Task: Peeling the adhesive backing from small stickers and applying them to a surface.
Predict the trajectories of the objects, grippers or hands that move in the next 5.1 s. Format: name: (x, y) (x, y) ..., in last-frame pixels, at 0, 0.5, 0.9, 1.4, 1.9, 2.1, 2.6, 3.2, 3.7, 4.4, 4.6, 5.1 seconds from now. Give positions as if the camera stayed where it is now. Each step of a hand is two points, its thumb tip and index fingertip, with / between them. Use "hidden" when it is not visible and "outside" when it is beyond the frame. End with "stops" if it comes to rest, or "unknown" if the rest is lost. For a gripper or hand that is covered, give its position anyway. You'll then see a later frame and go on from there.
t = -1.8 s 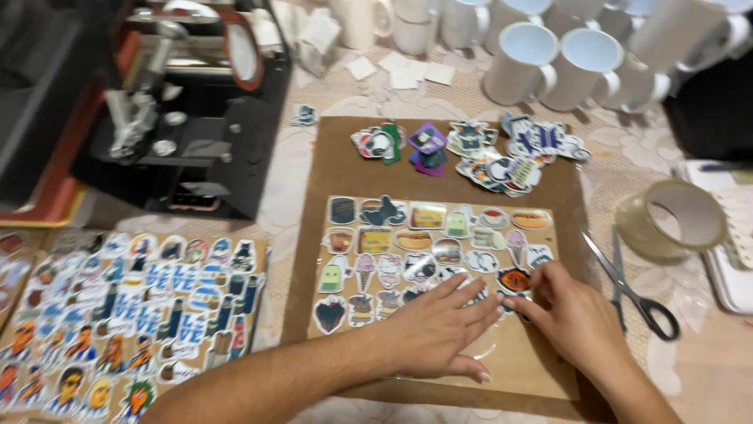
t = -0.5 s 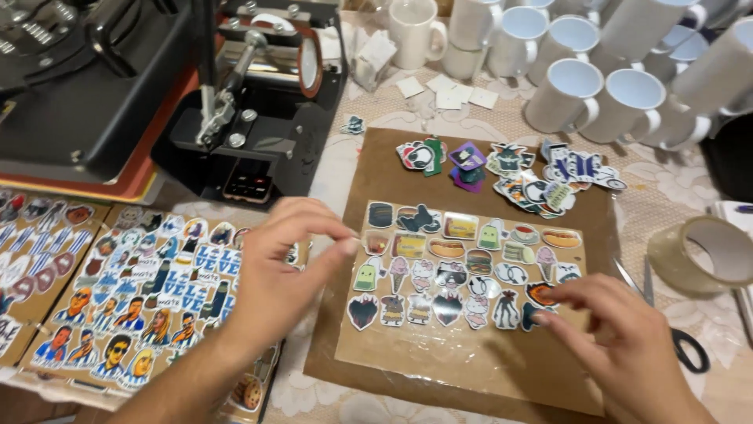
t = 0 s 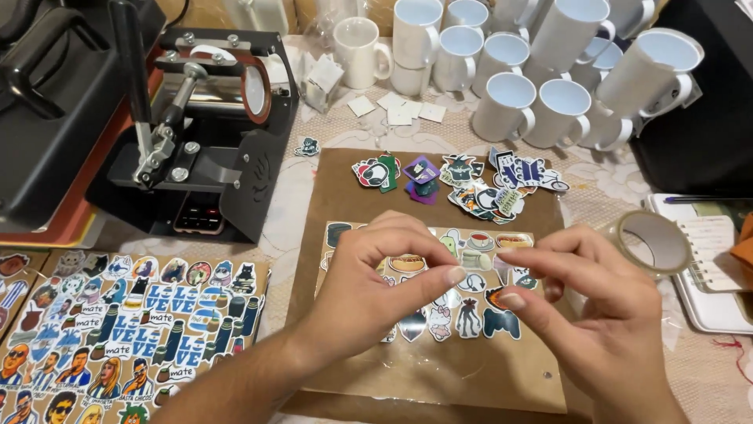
small piece of clear tape: (480, 266) (475, 266) (498, 266) (513, 348) (536, 363) (527, 359) (519, 343) (499, 326) (484, 313) (463, 258) (483, 266) (465, 279)
left hand: (460, 273)/(454, 273) (456, 272)/(447, 272) (436, 256)/(442, 231) (449, 312)/(452, 330) (452, 336)/(456, 347) (452, 337)/(464, 363) (448, 334)/(458, 354) (464, 300)/(483, 284) (467, 304)/(467, 301) (436, 260)/(425, 226) (410, 253)/(412, 239) (431, 276)/(443, 284)
right hand: (500, 294)/(506, 249) (499, 275)/(506, 260) (512, 261)/(519, 260) (528, 343)/(522, 334) (564, 348)/(530, 340) (550, 337)/(522, 335) (512, 328)/(521, 326) (535, 394)/(511, 371) (510, 329)/(507, 319) (489, 269)/(496, 258) (496, 273)/(502, 264) (485, 279)/(485, 276)

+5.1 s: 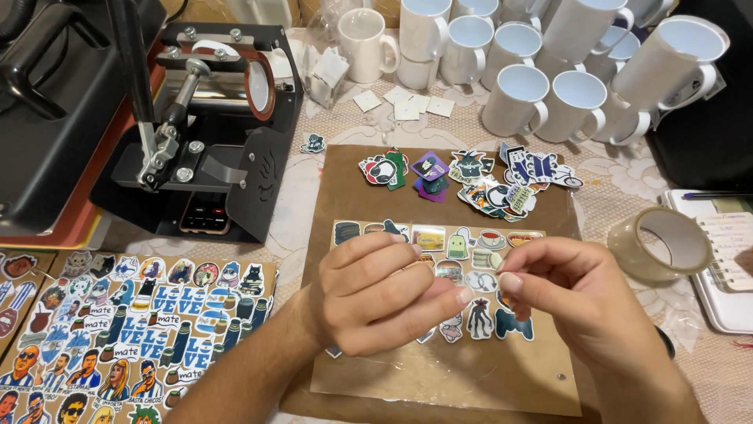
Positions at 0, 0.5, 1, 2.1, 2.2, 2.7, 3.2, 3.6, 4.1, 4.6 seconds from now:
small piece of clear tape: (484, 283) (476, 281) (477, 275) (477, 258) (475, 258) (481, 278) stops
left hand: (450, 282)/(463, 291) (439, 287)/(448, 288) (437, 272)/(451, 267) (451, 262)/(459, 250) (448, 261)/(457, 249) (453, 273)/(463, 260) (470, 306)/(473, 259) (465, 286)/(464, 273) stops
right hand: (502, 282)/(502, 279) (496, 286)/(498, 281) (500, 287)/(497, 272) (498, 259)/(501, 263) (502, 270)/(497, 266) (513, 284)/(507, 285) (496, 292)/(507, 286) (492, 292)/(504, 275) (495, 291)/(501, 279) (618, 320)/(628, 291)

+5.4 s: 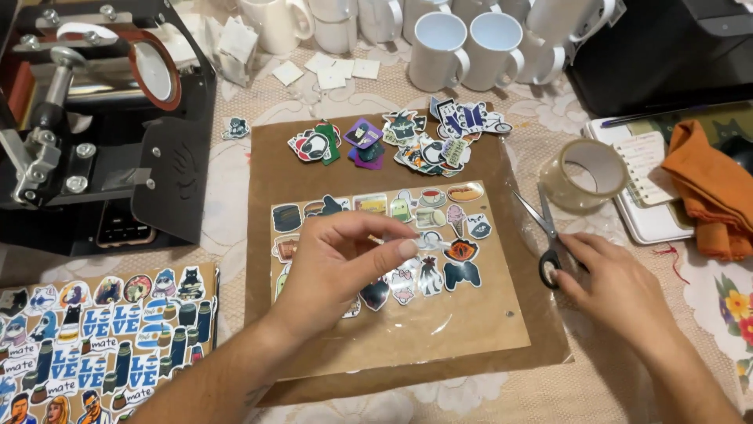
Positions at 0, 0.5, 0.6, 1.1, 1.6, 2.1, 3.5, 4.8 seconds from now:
black-handled scissors: (553, 241) (560, 258) (543, 298) (435, 321) (445, 312) (429, 290) (475, 243) (475, 243)
small piece of clear tape: (426, 241) (423, 246) (434, 251) (443, 262) (439, 259) hidden hidden hidden
headphones sticker: (315, 145) (315, 145) (315, 145) (315, 145) (315, 145) (315, 145) (315, 145) (346, 117)
left hand: (413, 247)/(415, 237) (410, 253)/(412, 244) (421, 255)/(420, 248) (432, 266)/(433, 256) (428, 267)/(430, 248) (409, 257)/(411, 239) (310, 249)/(296, 221) (302, 246)/(287, 215)
right hand: (557, 273)/(561, 236) (557, 291)/(566, 256) (512, 330)/(530, 297) (435, 330)/(445, 322) (445, 306)/(449, 310) (469, 290)/(453, 281) (404, 206)/(404, 193) (350, 112)/(352, 124)

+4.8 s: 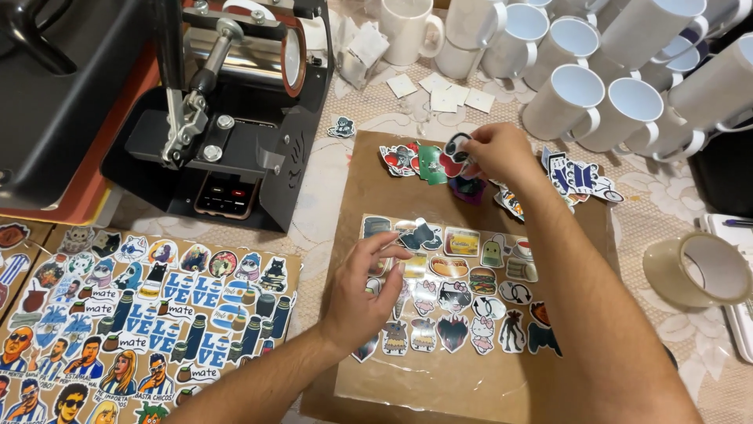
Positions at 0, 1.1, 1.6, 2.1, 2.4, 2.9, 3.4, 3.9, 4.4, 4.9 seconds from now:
green rectangular sticker: (432, 165) (452, 187) (523, 408) outside outside outside (551, 364) (610, 338) (588, 339) (587, 338)
headphones sticker: (459, 147) hidden (478, 177) stops
red heart sticker: (451, 166) hidden (459, 182) stops
left hand: (400, 270)/(395, 236) (411, 284)/(396, 240) outside/(490, 418) outside outside outside (539, 353)/(520, 214) (600, 338)/(604, 224) (548, 370)/(587, 314) (551, 409)/(588, 329)
right hand: (465, 143)/(462, 155) (465, 187)/(466, 182) (553, 404)/(547, 407) outside/(551, 421) outside/(552, 423) outside (579, 348)/(567, 345) (611, 326)/(606, 337) (592, 332)/(585, 335) (589, 321)/(586, 338)

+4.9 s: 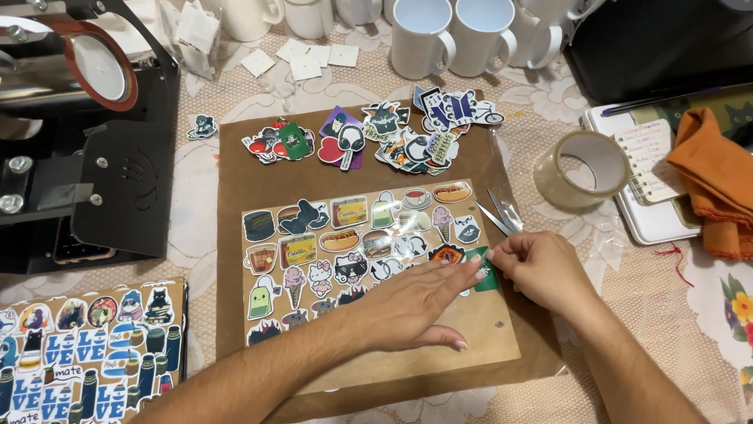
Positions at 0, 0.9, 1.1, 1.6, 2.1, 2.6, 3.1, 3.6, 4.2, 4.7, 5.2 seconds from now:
black-handled scissors: (507, 228) (507, 228) (516, 255) (528, 264) (362, 348) (336, 341) (358, 327) (359, 371) (374, 328) (383, 314) (544, 248)
small piece of clear tape: hidden hidden hidden hidden (351, 333) (345, 334) (340, 335) (345, 310) (331, 316) hidden hidden
green rectangular sticker: (482, 270) (465, 273) stops
left hand: (462, 348)/(475, 262) (413, 269)/(428, 221) (290, 249)/(290, 229) (263, 307)/(270, 277) (336, 347)/(347, 323) (325, 355)/(333, 302) (324, 339)/(324, 331) (333, 317)/(340, 303) (332, 333)/(319, 300) (336, 297)/(326, 286) (302, 395)/(300, 317)
right hand: (491, 251)/(494, 267) (514, 224)/(522, 225) (531, 263)/(537, 239) (557, 278)/(561, 235) (369, 344)/(385, 324) (352, 334)/(378, 336) (359, 341)/(381, 323) (348, 397)/(375, 363) (375, 333)/(398, 338) (409, 304)/(414, 307) (545, 272)/(564, 229)

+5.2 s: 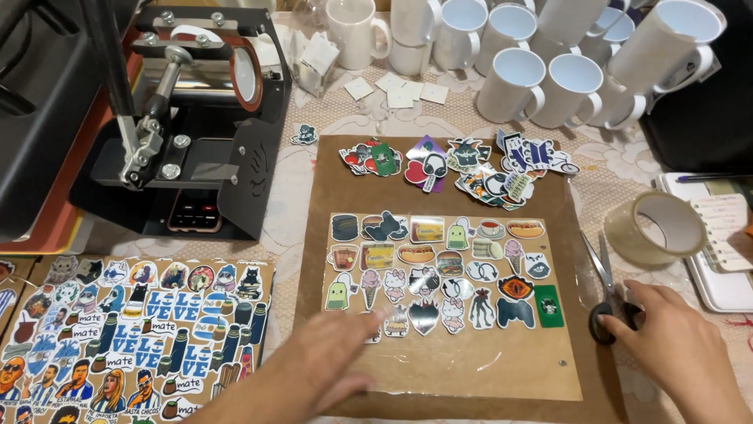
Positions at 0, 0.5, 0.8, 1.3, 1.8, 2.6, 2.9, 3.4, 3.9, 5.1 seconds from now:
headphones sticker: (434, 165) (431, 163) (433, 167) (469, 310) (442, 365) (450, 395) (451, 396) (443, 390) (353, 348) (363, 355)
left hand: (378, 387)/(392, 312) (390, 381)/(436, 347) (396, 361)/(433, 301) (398, 326)/(398, 316) outside/(417, 422) outside (406, 416)/(408, 402) (417, 374)/(341, 355) outside/(339, 384) outside/(342, 373)
right hand: (606, 320)/(628, 282) (439, 170)/(436, 150) (431, 161)/(431, 153) (522, 376)/(496, 337) (463, 403)/(468, 385) (501, 412)/(479, 394) outside/(478, 398) (483, 395)/(475, 383) (369, 328)/(368, 306) (376, 334)/(379, 312)

